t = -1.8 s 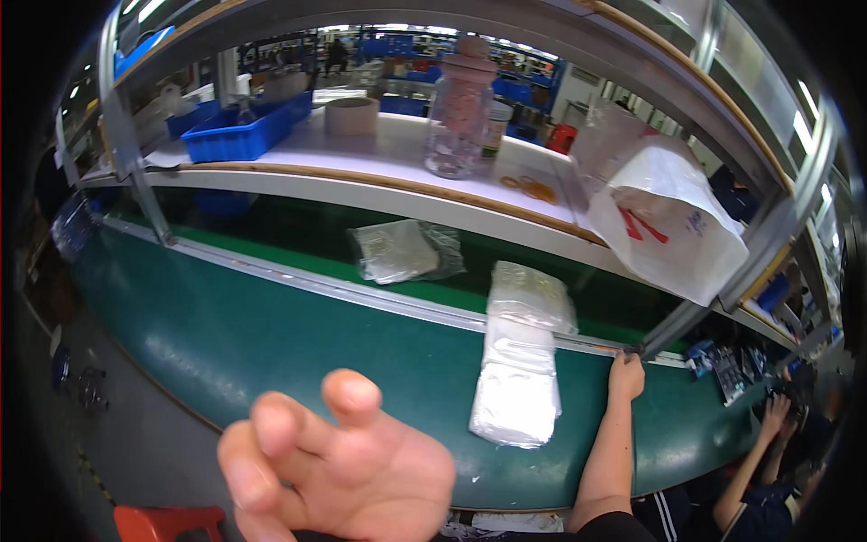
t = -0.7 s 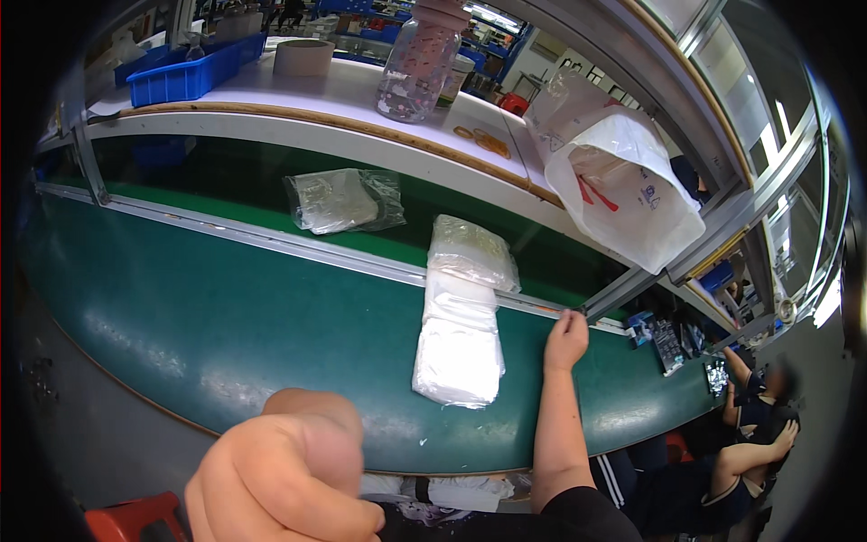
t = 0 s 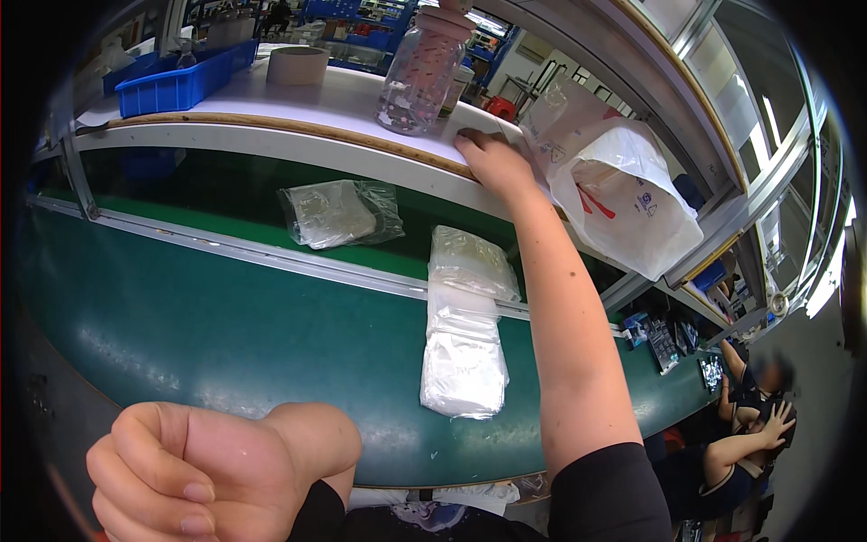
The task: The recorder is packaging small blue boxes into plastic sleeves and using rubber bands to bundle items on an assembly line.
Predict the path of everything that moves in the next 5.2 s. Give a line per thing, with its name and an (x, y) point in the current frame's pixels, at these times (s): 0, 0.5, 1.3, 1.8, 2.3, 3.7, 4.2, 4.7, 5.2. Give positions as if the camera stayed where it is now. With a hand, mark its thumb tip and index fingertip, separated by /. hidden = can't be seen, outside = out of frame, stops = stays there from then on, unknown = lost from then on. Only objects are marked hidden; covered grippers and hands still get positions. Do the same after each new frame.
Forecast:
bunch of orange rubber bands: (483, 142) (477, 136) (512, 133) (620, 359) (590, 487) (415, 361) (418, 367) (429, 357) (430, 361)
right hand: (457, 139)/(463, 124) (474, 137)/(480, 140) (514, 118)/(519, 134) (629, 314)/(629, 356) (597, 467)/(591, 487) (442, 344)/(445, 328) (435, 365)/(435, 353) (450, 346)/(454, 342) (454, 343)/(456, 336)

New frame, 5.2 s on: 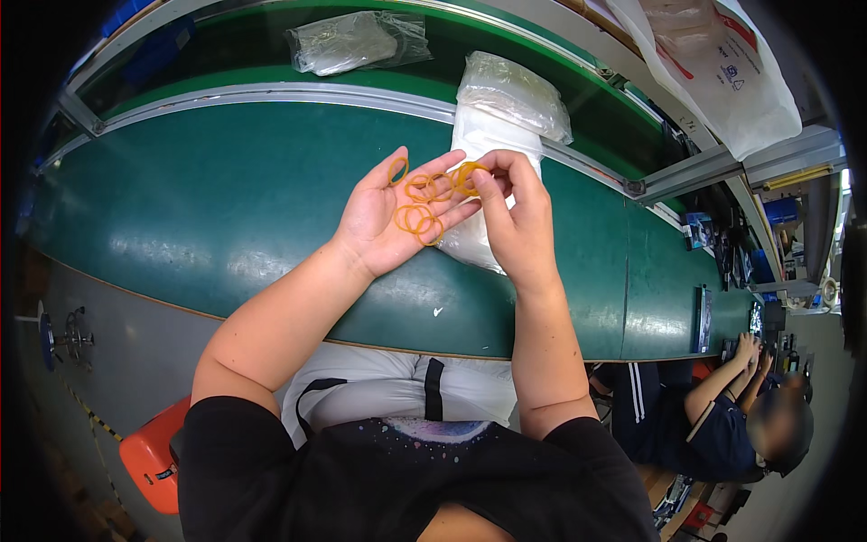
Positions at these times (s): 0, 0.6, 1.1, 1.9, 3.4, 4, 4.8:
bunch of orange rubber bands: (444, 191) (439, 200) (431, 215) (427, 211) (458, 190) (456, 193) (458, 179)
left hand: (404, 147)/(463, 156) (417, 147)/(475, 165) (404, 144)/(463, 150) (409, 147)/(467, 155) (419, 148)/(481, 175) (445, 166)/(501, 198) (451, 190)/(454, 185)
right hand: (479, 173)/(483, 165) (465, 190)/(469, 182) (447, 214)/(449, 203) (444, 217)/(444, 199) (468, 192)/(464, 178) (467, 192)/(467, 178) (463, 186)/(470, 183)

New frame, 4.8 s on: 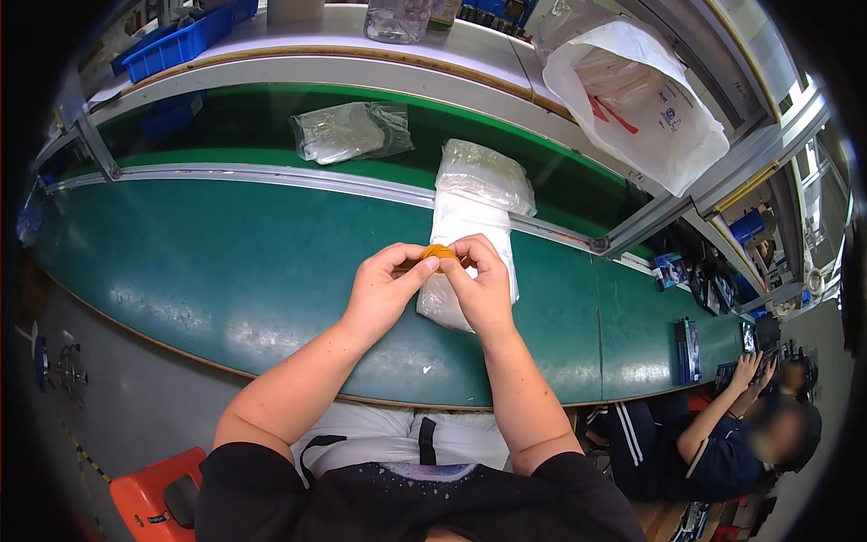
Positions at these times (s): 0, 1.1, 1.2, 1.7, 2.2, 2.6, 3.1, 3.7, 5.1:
bunch of orange rubber bands: (438, 253) (434, 250) (428, 249) (425, 242) (426, 198) (411, 224) (410, 256) (434, 230) (417, 249)
left hand: (432, 263)/(435, 259) (430, 257)/(440, 259) (426, 252)/(434, 252) (424, 243)/(439, 241) (383, 208)/(419, 207) (401, 228)/(419, 245) (417, 255)/(417, 277) (408, 221)/(428, 223) (414, 233)/(423, 235)
right hand: (442, 259)/(448, 256) (440, 253)/(440, 252) (436, 254)/(435, 252) (441, 250)/(438, 247) (446, 198)/(447, 198) (438, 218)/(436, 215) (442, 248)/(430, 244) (458, 227)/(453, 224) (439, 248)/(434, 242)

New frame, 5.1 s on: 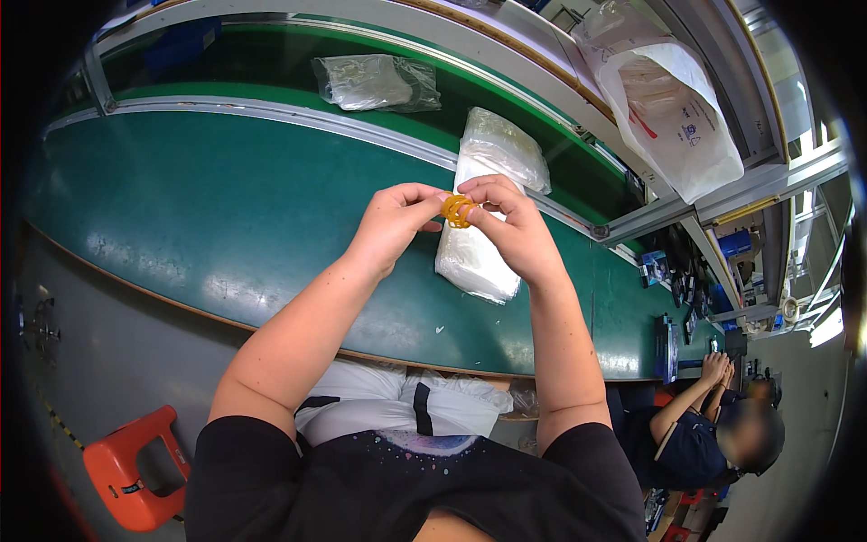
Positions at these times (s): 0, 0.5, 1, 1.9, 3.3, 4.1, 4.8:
bunch of orange rubber bands: (458, 210) (456, 207) (446, 202) (450, 194) (523, 32) stops
left hand: (441, 195)/(447, 199) (464, 217)/(462, 206) (446, 200)/(450, 197) (450, 199)/(457, 193) (441, 206)/(450, 209) (394, 199)/(384, 173) (390, 199)/(377, 176)
right hand: (466, 213)/(461, 206) (465, 207)/(469, 205) (461, 207)/(462, 195) (460, 199)/(463, 197) (515, 96)/(520, 78) (651, 335)/(654, 334) (684, 396)/(675, 399)

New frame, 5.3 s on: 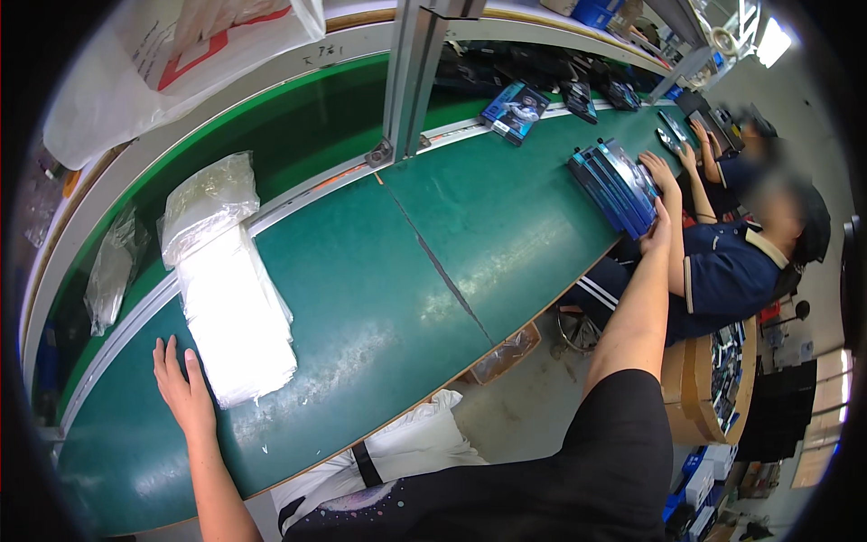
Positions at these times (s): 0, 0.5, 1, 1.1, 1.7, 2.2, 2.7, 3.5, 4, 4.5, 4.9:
stack of blue battery boxes: (614, 187) (589, 186) (474, 231) (444, 239) (359, 320) stops
blue battery box: (629, 179) (600, 176) (490, 203) (464, 207) (422, 209) (392, 345) (319, 418) (321, 421) (314, 423) (260, 429) (300, 510)
clear plastic sleeve: hidden hidden hidden hidden hidden hidden hidden (221, 362) (239, 370) (210, 413) (287, 528)
left hand: (185, 355)/(169, 340) (190, 353)/(172, 337) (192, 348)/(172, 331) (192, 348)/(172, 329) (239, 380)/(238, 358) (232, 378)/(227, 364) (240, 386)/(236, 375) (236, 411)/(233, 394) (250, 418)/(242, 395) (226, 408)/(243, 381) (272, 465)/(338, 448)
right hand: (657, 198)/(646, 193) (628, 191)/(621, 193) (539, 219)/(531, 213) (516, 222)/(509, 213) (395, 260)/(409, 169) (377, 331)/(330, 336) (292, 413)/(270, 373) (305, 401)/(305, 364) (311, 401)/(318, 378) (322, 481)/(276, 390) (338, 496)/(326, 514)

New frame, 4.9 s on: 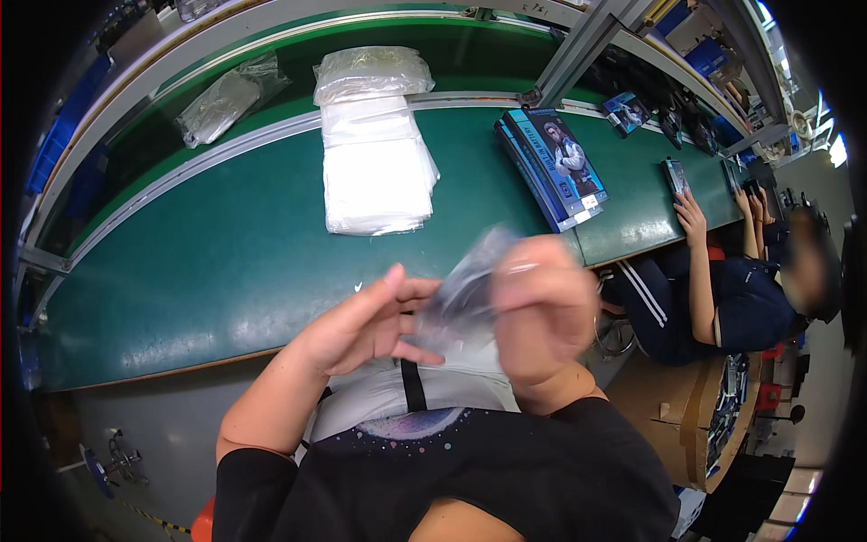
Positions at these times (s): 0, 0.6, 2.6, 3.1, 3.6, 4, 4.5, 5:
blue battery box: (467, 289) (246, 244) (244, 253) stops
blue battery box: (564, 161) (564, 161) (412, 254) (375, 217) (451, 263) (406, 238) (392, 292) (234, 237)
clear plastic sleeve: (467, 289) (244, 263) (243, 275) stops
clear plastic sleeve: hidden hidden (393, 172) (359, 181) (444, 266) (392, 265) (365, 311) (236, 246)
left hand: (404, 272)/(456, 291) (270, 282)/(253, 240) (359, 208)/(359, 197) (362, 208)/(381, 196) (365, 243)/(416, 254) (342, 247)/(378, 237) (314, 288)/(352, 278) (251, 299)/(230, 243)
right hand: (504, 289)/(492, 300) (522, 145)/(565, 108) (429, 223)/(436, 216) (408, 301)/(434, 179) (401, 316)/(379, 297) (514, 159)/(503, 146) (460, 208)/(457, 205) (508, 178)/(505, 172)

